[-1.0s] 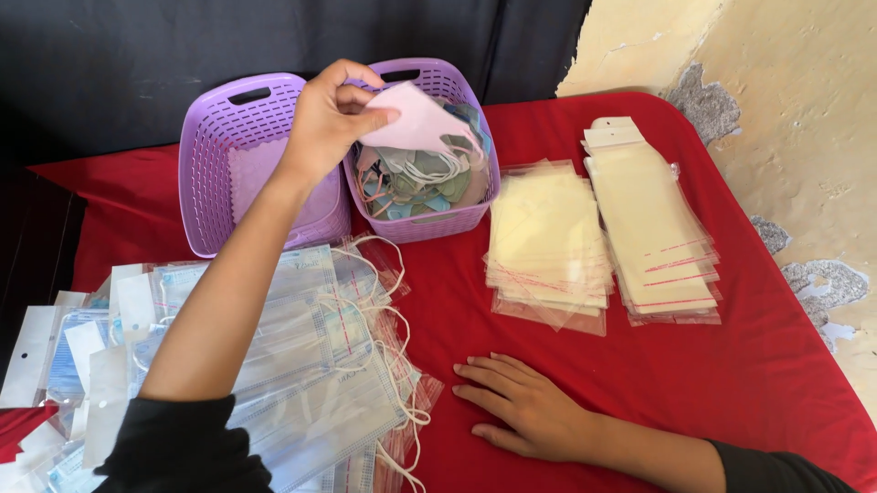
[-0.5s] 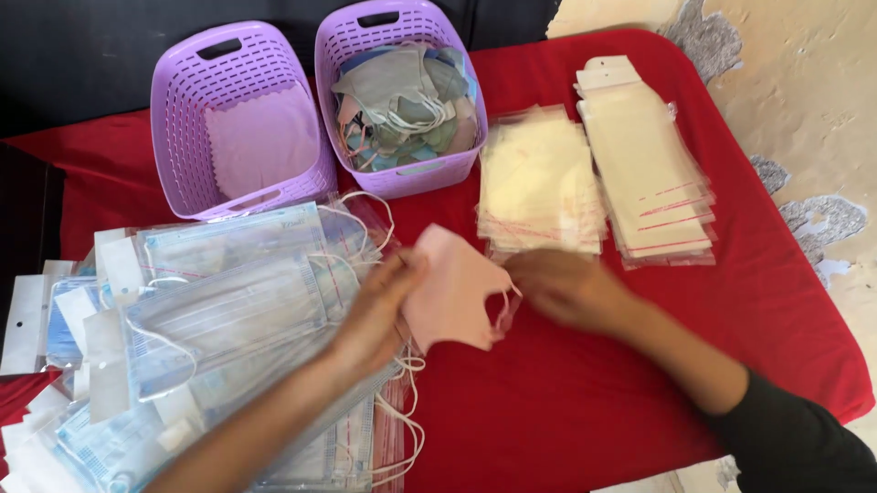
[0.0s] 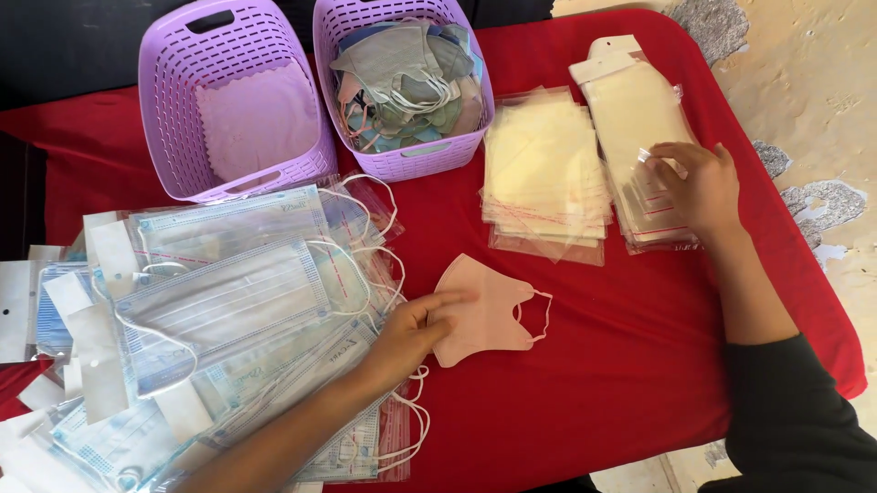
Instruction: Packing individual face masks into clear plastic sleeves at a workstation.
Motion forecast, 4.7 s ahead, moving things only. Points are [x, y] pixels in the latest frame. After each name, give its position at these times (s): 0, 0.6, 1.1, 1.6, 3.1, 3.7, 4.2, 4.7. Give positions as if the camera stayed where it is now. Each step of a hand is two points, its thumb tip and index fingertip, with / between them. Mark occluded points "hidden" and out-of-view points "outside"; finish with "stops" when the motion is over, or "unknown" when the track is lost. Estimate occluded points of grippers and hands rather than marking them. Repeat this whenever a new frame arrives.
pink fabric face mask: [482, 310] [479, 310] [479, 307] [465, 297] [505, 346] [503, 275] [525, 258] [596, 214]
small clear plastic sleeve: hidden hidden [536, 175] [461, 282] [476, 379] [470, 330] [465, 311] [483, 321]
left hand: [453, 319]/[470, 285] [453, 311]/[476, 291] [445, 304]/[468, 290] [445, 291]/[460, 277] [465, 338]/[481, 368] [456, 305]/[458, 292] [456, 303]/[458, 289] [458, 318]/[463, 292]
right hand: [655, 162]/[655, 154] [629, 164]/[629, 159] [544, 224]/[538, 212] [506, 299]/[495, 274] [517, 269]/[491, 307] [530, 265]/[530, 239] [546, 251]/[549, 218] [642, 219]/[644, 191]

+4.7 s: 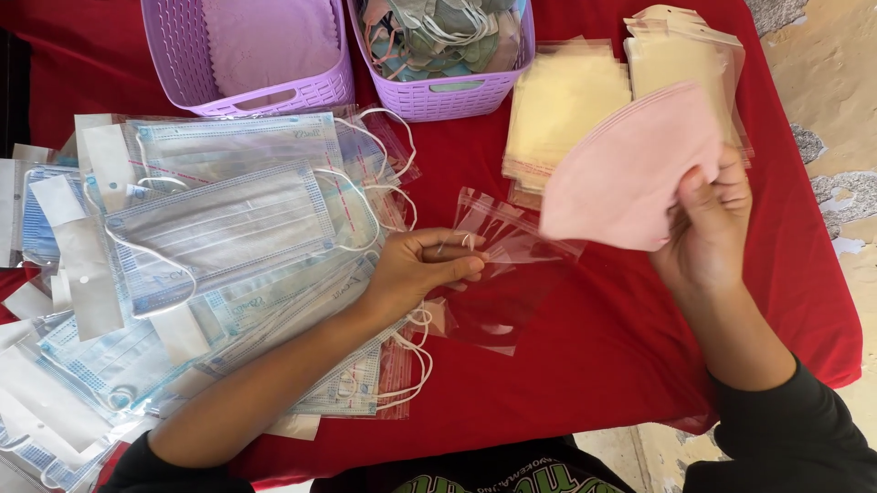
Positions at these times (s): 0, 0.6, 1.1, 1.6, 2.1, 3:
pink fabric face mask: [633, 171] [510, 280] [491, 281] [506, 221] [496, 244] [494, 247]
small clear plastic sleeve: [502, 271] [494, 296] [489, 291] [481, 229] [487, 243] [491, 245]
left hand: [476, 266]/[481, 242] [483, 270]/[488, 242] [481, 263]/[489, 233] [423, 216]/[462, 190] [462, 245]/[467, 203] [467, 245]/[476, 203]
right hand: [685, 179]/[689, 151] [525, 253]/[509, 238] [498, 262]/[490, 239] [549, 194]/[540, 181] [526, 232]/[519, 213] [510, 238]/[503, 217]

